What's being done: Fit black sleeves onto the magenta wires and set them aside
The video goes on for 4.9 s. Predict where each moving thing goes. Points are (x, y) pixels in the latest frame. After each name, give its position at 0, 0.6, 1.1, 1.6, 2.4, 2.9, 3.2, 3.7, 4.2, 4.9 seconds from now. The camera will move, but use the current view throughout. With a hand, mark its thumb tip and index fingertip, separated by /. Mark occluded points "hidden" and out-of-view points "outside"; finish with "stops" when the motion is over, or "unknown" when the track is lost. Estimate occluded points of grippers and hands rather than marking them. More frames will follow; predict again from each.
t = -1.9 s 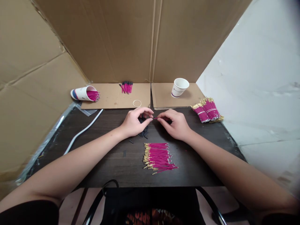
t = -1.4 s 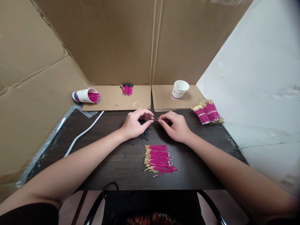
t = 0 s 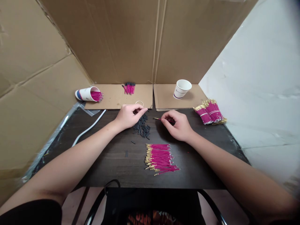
left hand: (146, 110)/(144, 114) (147, 132)/(146, 132) (151, 139)/(145, 132) (147, 134)/(144, 120) (147, 142)/(153, 113) (151, 134)/(151, 111) (152, 125)/(148, 112) (155, 130)/(150, 108) (156, 129)/(152, 109) (154, 128)/(153, 111)

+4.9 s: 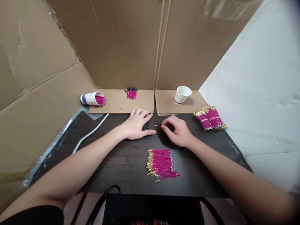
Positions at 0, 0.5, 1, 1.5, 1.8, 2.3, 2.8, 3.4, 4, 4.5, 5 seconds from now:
pale rubber band: hidden hidden hidden hidden (140, 112) (141, 112) (140, 111) (125, 106) stops
left hand: (156, 133)/(154, 115) (157, 128)/(157, 113) (158, 130)/(157, 116) (143, 124)/(146, 121) (134, 116)/(140, 119) (139, 116)/(141, 115) (136, 115)/(136, 116) (148, 127)/(148, 118) (151, 130)/(149, 126) (140, 140)/(145, 119) (133, 158)/(143, 121)

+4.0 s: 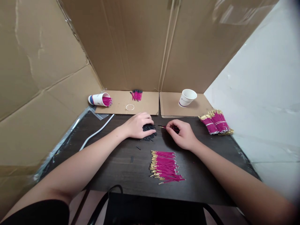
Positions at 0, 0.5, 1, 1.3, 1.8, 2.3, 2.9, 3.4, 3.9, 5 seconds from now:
small bunch of magenta wires: (165, 128) (165, 127) (165, 127) (165, 129) (166, 126) (169, 125) (171, 124) (169, 125) stops
left hand: (155, 132)/(154, 128) (144, 141)/(149, 121) (137, 159)/(148, 123) (145, 153)/(147, 122) (159, 133)/(161, 127) (161, 134)/(167, 128) (164, 136)/(167, 128) (155, 129)/(153, 130) (159, 127)/(155, 128) (160, 119)/(157, 125)
right hand: (168, 128)/(167, 130) (167, 128)/(167, 131) (167, 129)/(167, 131) (167, 129)/(167, 131) (169, 127)/(168, 129) (171, 125)/(171, 128) (173, 123)/(172, 126) (171, 124)/(172, 127) (170, 124)/(171, 127) (169, 125)/(168, 126)

